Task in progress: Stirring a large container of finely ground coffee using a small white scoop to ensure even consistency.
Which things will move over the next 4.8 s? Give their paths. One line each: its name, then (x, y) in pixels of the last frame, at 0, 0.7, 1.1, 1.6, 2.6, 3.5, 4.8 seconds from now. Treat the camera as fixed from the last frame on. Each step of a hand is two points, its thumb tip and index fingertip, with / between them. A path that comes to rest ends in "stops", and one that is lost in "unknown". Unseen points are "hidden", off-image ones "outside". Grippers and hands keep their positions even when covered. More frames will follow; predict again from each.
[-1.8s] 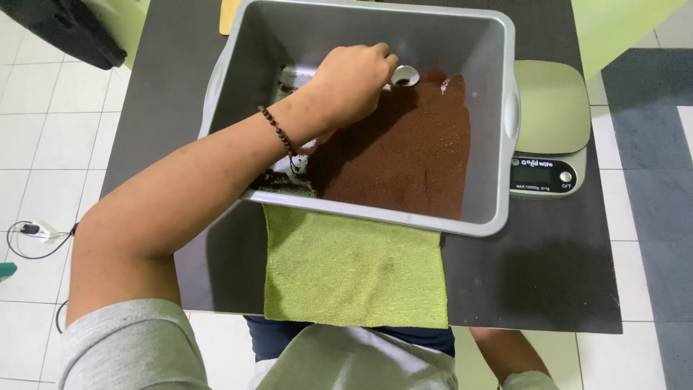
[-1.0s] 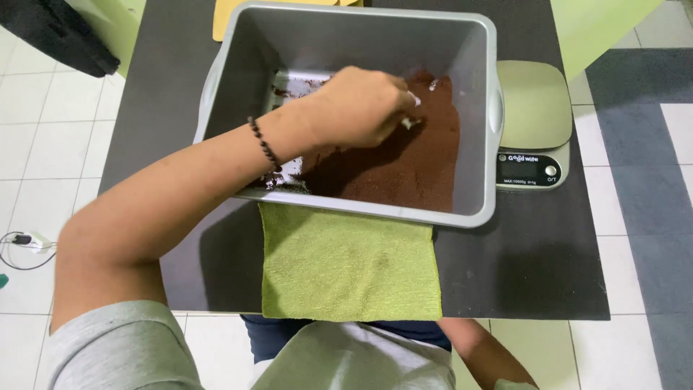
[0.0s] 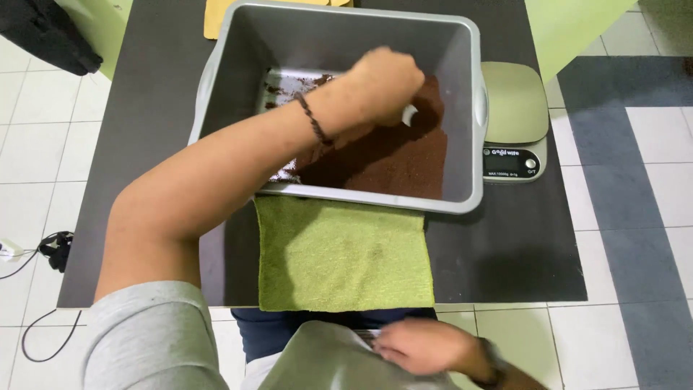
small white plastic scoop: (408, 114) (415, 96) (412, 105) (406, 102) hidden (415, 131) (416, 114)
left hand: (398, 100)/(395, 99) (397, 85)/(393, 85) (391, 88)/(388, 87) (385, 86)/(393, 81) unknown
right hand: (392, 368)/(404, 373) (402, 223)/(372, 178) (416, 195)/(371, 195) (347, 216)/(363, 187) (336, 220)/(350, 185) (344, 215)/(356, 183) (346, 215)/(357, 183)

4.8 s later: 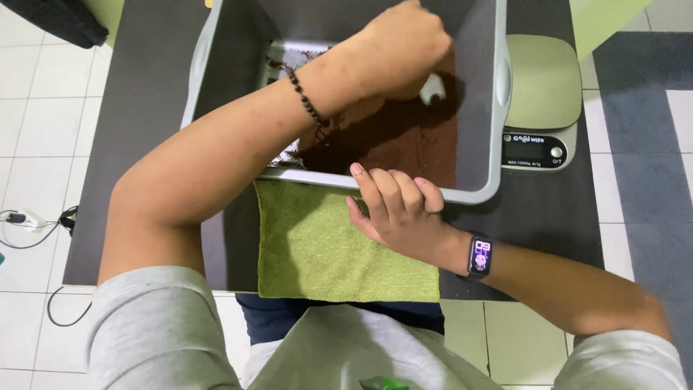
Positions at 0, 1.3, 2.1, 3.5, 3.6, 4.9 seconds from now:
small white plastic scoop: (432, 89) (438, 59) (387, 54) (431, 81) (433, 59) (430, 82)
left hand: (422, 69)/(419, 71) (420, 33)/(422, 39) (376, 52)/(373, 49) (425, 62)/(426, 56) (424, 47)/(425, 46) (425, 69)/(412, 71)

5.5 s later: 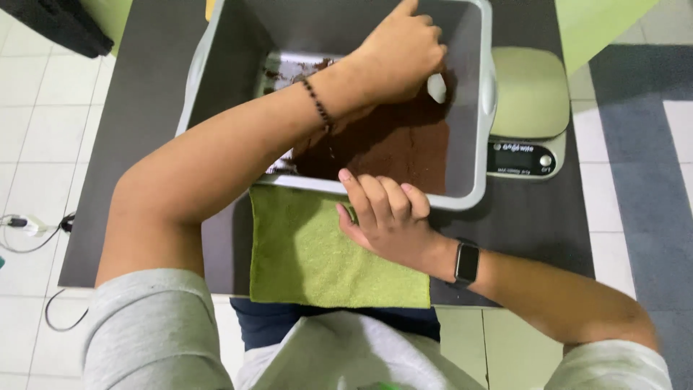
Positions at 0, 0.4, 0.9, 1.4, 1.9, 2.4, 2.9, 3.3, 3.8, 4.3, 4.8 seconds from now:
small white plastic scoop: (436, 88) (419, 89) (421, 73) (401, 68) (413, 83) (416, 72) (421, 80) (428, 104) (427, 124) (428, 108) (429, 98)
left hand: (415, 70)/(412, 76) (408, 69)/(406, 72) (408, 59)/(402, 65) (387, 51)/(387, 61) (408, 67)/(405, 73) (408, 59)/(399, 64) (413, 65)/(408, 69) (417, 84)/(410, 87) (422, 98)/(412, 101) (420, 87)/(404, 89) (418, 73)/(409, 79)

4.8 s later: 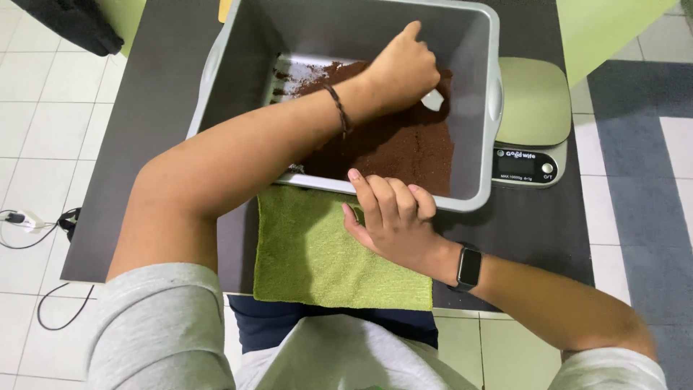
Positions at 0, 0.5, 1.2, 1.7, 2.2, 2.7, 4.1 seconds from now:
small white plastic scoop: (432, 101) (431, 83) (396, 58) (430, 99) (419, 105) (433, 159) (431, 106)
left hand: (423, 75)/(414, 81) (414, 61)/(412, 71) (384, 38)/(381, 48) (433, 103)/(413, 89) (429, 88)/(419, 92) (435, 133)/(419, 136) (423, 80)/(414, 83)

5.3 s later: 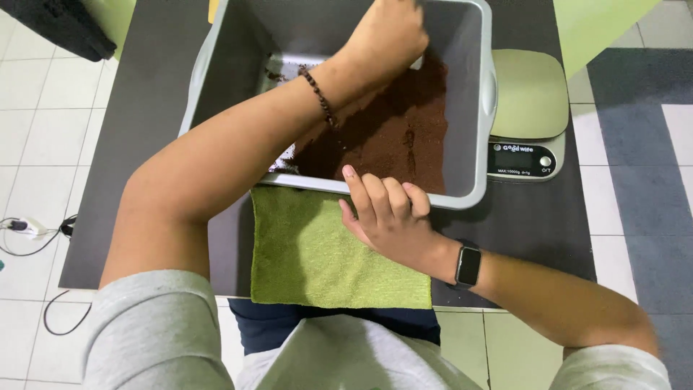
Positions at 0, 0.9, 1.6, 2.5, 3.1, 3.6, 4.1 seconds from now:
small white plastic scoop: (417, 62) (412, 118) (410, 114) (434, 100) (423, 65) (422, 65) (411, 60)
left hand: (406, 41)/(403, 50) (412, 106)/(398, 94) (422, 121)/(402, 102) (431, 73)/(417, 74) (415, 45)/(410, 51) (411, 39)/(405, 49) (386, 24)/(386, 51)
right hand: (342, 201)/(351, 170) (346, 199)/(355, 165) (346, 197)/(357, 165) (346, 198)/(355, 166) (345, 201)/(354, 169) (351, 228)/(360, 171) (430, 361)/(424, 365)

